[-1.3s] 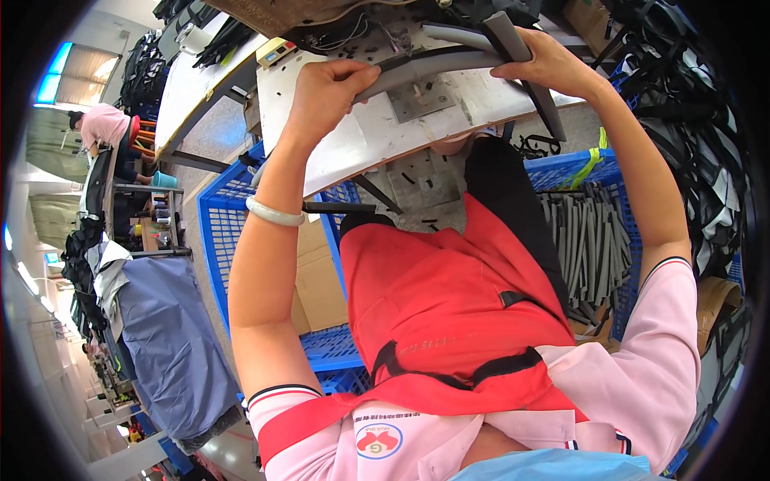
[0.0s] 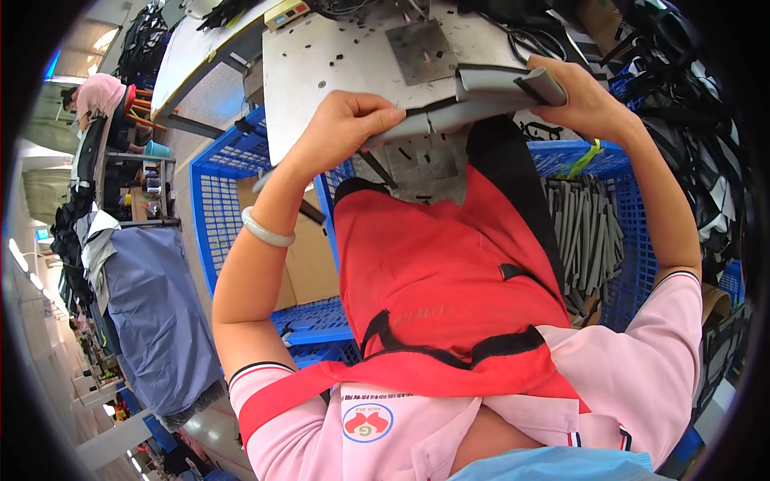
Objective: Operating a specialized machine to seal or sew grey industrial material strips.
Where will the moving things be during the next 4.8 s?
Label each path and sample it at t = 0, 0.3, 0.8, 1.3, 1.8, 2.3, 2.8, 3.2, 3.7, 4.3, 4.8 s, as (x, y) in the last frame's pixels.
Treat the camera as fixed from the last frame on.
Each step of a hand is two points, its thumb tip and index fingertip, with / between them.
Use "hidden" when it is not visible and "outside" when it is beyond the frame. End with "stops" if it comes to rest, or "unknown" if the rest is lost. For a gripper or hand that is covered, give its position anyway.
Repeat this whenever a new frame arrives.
bunch of grey strips: (511, 87) (528, 31) (522, 16) (527, 8) (504, 135) (553, 51) (549, 14) (550, 9) (624, 98) (555, 201) hidden
grey strip with black edge: (307, 209) hidden hidden hidden (372, 225) (324, 107) (322, 76) (317, 69) (319, 88) (316, 125) (312, 137)
grey strip with black edge: (337, 142) (328, 84) (332, 64) (336, 52) (434, 187) (511, 78) (512, 37) (507, 27) hidden hidden hidden
black-handled scissors: (535, 42) (535, 42) (535, 42) (535, 42) (535, 42) (535, 42) (535, 42) (535, 42) (535, 42) (535, 42) (557, 48)
left hand: (398, 110)/(396, 122) (403, 47)/(396, 53) (399, 30)/(397, 38) (389, 18)/(388, 28) (461, 116)/(460, 122) (407, 84)/(397, 84) (397, 38)/(393, 43) (392, 29)/(390, 34) (350, 61)/(346, 66) (345, 82)/(341, 85) (347, 88)/(344, 90)
right hand: (538, 107)/(536, 77) (540, 61)/(534, 34) (533, 42)/(527, 16) (545, 39)/(539, 12) (468, 177)/(456, 160) (557, 84)/(551, 59) (541, 38)/(533, 19) (538, 34)/(530, 20) (609, 78)/(592, 67) (554, 224)/(567, 204) (544, 62)/(545, 49)

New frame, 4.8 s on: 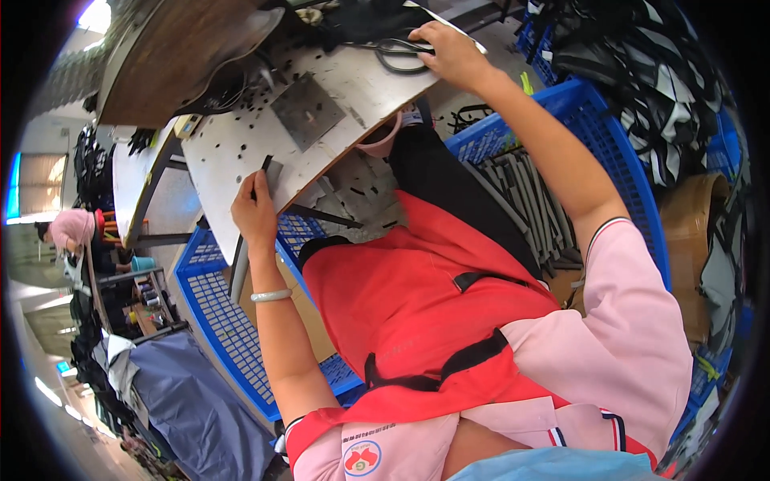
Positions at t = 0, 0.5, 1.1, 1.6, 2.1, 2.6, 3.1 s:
grey strip with black edge: (250, 228) (272, 233) (294, 232) (224, 176) (334, 194) (381, 72) (391, 119)
black-handled scissors: (395, 52) (391, 125) (377, 193) (384, 56) (375, 61) stops
left hand: (259, 175)/(259, 175) (293, 180)/(294, 178) (320, 182)/(322, 179) (256, 110)/(256, 107) (403, 184)/(408, 175) (415, 235)/(420, 227) (248, 150)/(248, 143)
right hand: (421, 57)/(417, 44) (411, 146)/(402, 128) (388, 215)/(393, 200) (398, 59)/(398, 39) (351, 184)/(343, 167) (389, 79)/(382, 68) (402, 121)/(399, 118)

